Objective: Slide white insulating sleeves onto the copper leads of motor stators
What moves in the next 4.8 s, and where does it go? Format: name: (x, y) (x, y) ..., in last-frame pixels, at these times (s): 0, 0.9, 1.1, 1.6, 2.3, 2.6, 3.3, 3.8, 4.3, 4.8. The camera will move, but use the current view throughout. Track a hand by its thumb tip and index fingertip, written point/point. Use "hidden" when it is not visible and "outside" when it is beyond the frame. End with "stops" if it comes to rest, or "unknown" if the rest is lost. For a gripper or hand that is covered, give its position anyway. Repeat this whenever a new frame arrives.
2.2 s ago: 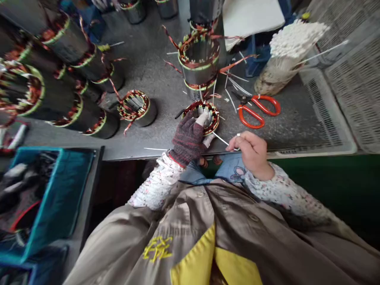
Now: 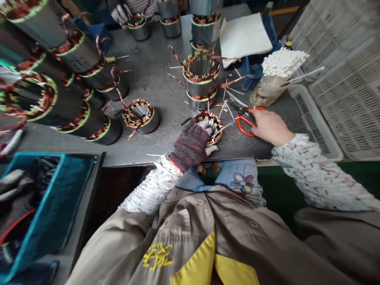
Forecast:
motor stator with copper windings: (207, 129) (204, 132) (204, 134) (203, 134) (127, 102) (125, 101) (122, 97) stops
motor stator with copper windings: (201, 74) (201, 74) (201, 74) (201, 74) (201, 74) (201, 74) (197, 105) (194, 128) stops
red-handled scissors: (248, 118) (244, 139) (243, 141) (241, 131) (237, 126) (238, 126) (244, 125) stops
thin white plastic strip: hidden hidden hidden hidden hidden hidden hidden (298, 77) (254, 108) (216, 145)
left hand: (215, 147)/(212, 132) (209, 154)/(199, 144) (210, 154)/(199, 145) (211, 157)/(202, 147) (143, 113)/(126, 112) (162, 97)/(153, 72) unknown
right hand: (247, 125)/(246, 115) (238, 140)/(231, 128) (237, 141)/(231, 133) (232, 136)/(232, 121) (236, 131)/(235, 126) (234, 132)/(233, 126) (234, 128)/(233, 124) (306, 72)/(296, 79) (244, 147)/(239, 146) (230, 153)/(226, 160)

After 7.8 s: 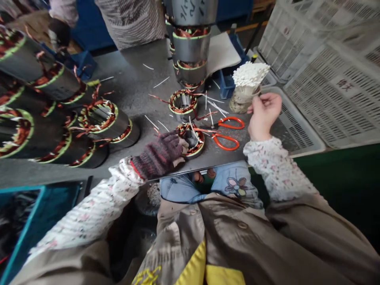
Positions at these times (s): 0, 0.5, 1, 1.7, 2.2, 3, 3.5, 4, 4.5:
motor stator with copper windings: (190, 140) (183, 140) (182, 140) (182, 140) (182, 140) (184, 140) (192, 141) (194, 140) (186, 140)
thin white plastic strip: (256, 92) (268, 90) (206, 155) (194, 149) (195, 149) (200, 149) (200, 131) hidden hidden
thin white plastic strip: hidden hidden hidden hidden hidden hidden hidden (262, 88) (230, 119)
left hand: (186, 157)/(188, 156) (195, 152)/(192, 147) (197, 151)/(188, 132) (193, 148)/(194, 142) (193, 150)/(195, 142) (198, 150)/(196, 149) (184, 155)/(190, 147) (191, 160)/(195, 155) (199, 153)/(193, 149)
right hand: (252, 98)/(254, 103) (268, 90)/(262, 93) (220, 167)/(219, 172) (197, 148)/(199, 155) (196, 147)/(201, 153) (205, 138)/(212, 151) (203, 153)/(199, 151) (257, 94)/(257, 98) (242, 125)/(241, 125)

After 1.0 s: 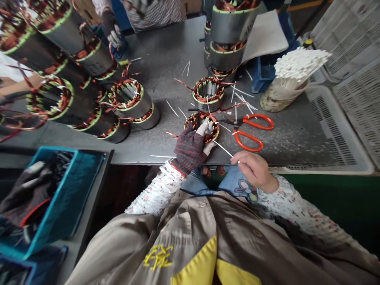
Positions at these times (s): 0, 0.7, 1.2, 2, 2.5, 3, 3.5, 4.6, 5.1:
motor stator with copper windings: (202, 129) (202, 129) (201, 129) (204, 130) (211, 132) (215, 131) (205, 130) stops
thin white plastic strip: (224, 150) (213, 140) (213, 141) (221, 141) (223, 123) hidden hidden hidden hidden
thin white plastic strip: hidden hidden hidden hidden hidden (313, 79) (262, 113) (220, 142) (217, 141)
left hand: (215, 143)/(210, 122) (212, 140)/(214, 134) (212, 141)/(215, 134) (216, 143)/(214, 142) (201, 145)/(208, 139) (208, 151)/(213, 147) (217, 146)/(211, 141) (214, 141)/(212, 123) (217, 142)/(217, 134)
right hand: (238, 165)/(236, 169) (216, 140)/(217, 147) (215, 139)/(219, 146) (231, 129)/(234, 145) (221, 146)/(217, 143) (304, 87)/(301, 93) (277, 122)/(275, 122) (222, 141)/(220, 147) (219, 141)/(223, 150)

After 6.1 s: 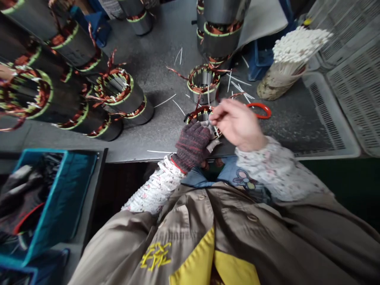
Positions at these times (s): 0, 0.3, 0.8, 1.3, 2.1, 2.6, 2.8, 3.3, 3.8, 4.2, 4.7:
motor stator with copper windings: (203, 123) (203, 125) (196, 130) (195, 131) (172, 131) (84, 69) (86, 69) (90, 71) stops
motor stator with copper windings: (204, 84) (204, 84) (204, 84) (204, 84) (204, 84) (204, 84) (204, 84) (202, 89) (201, 122) stops
red-handled scissors: (256, 111) (242, 121) (240, 127) (237, 131) (238, 122) (238, 124) (240, 124) (252, 115) (249, 117) stops
thin white plastic strip: (211, 116) (219, 116) hidden hidden hidden hidden hidden hidden hidden hidden hidden
thin white plastic strip: hidden hidden hidden hidden hidden hidden hidden hidden (307, 58) (267, 99) (225, 142)
left hand: (218, 141)/(209, 138) (213, 144)/(208, 132) (205, 154)/(195, 141) (205, 151)/(195, 141) (183, 126)/(185, 128) (117, 79)/(98, 83) (138, 84)/(126, 58) (214, 101)/(207, 97) (209, 134)/(204, 132) (217, 155)/(215, 142) (217, 135)/(212, 130)
right hand: (223, 103)/(224, 119) (236, 126)/(235, 121) (231, 127)/(227, 114) (234, 133)/(227, 122) (237, 129)/(236, 117) (236, 130)/(234, 124) (236, 128)/(235, 122) (240, 124)/(241, 120) (296, 58)/(300, 65) (266, 133)/(261, 129) (239, 154)/(234, 161)

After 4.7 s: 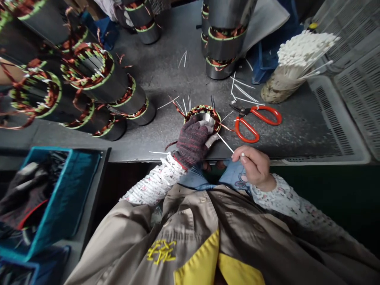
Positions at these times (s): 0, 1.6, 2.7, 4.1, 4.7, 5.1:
motor stator with copper windings: (204, 123) (203, 122) (213, 125) (210, 122) stops
thin white plastic strip: (227, 144) (222, 137) hidden hidden hidden hidden
thin white plastic strip: hidden hidden hidden (254, 146) (229, 148) (225, 135)
left hand: (219, 137)/(214, 132) (214, 135)/(212, 134) (209, 135)/(211, 135) (204, 137)/(213, 131) (217, 142)/(213, 135) (215, 133)/(217, 110)
right hand: (242, 157)/(236, 164) (238, 136)/(236, 149) (252, 107)/(256, 111) (249, 148)/(240, 145) (241, 165)/(233, 169) (224, 137)/(221, 135)

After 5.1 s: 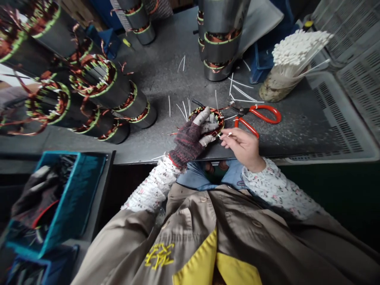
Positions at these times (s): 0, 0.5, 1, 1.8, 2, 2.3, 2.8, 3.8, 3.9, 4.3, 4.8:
left hand: (213, 134)/(214, 111) (216, 133)/(218, 129) (218, 134)/(219, 129) (218, 138)/(211, 111) (214, 134)/(207, 105) (217, 131)/(215, 113) (215, 131)/(218, 115) (217, 134)/(222, 128) (218, 135)/(223, 128) (217, 135)/(220, 130) (215, 138)/(214, 134)
right hand: (222, 137)/(219, 135) (220, 136)/(220, 142) (222, 134)/(223, 139) (219, 141)/(222, 149) (223, 144)/(223, 139) (228, 137)/(221, 140) (225, 133)/(220, 138) (218, 135)/(221, 143) (218, 133)/(222, 141) (223, 135)/(225, 148) (238, 132)/(241, 148)

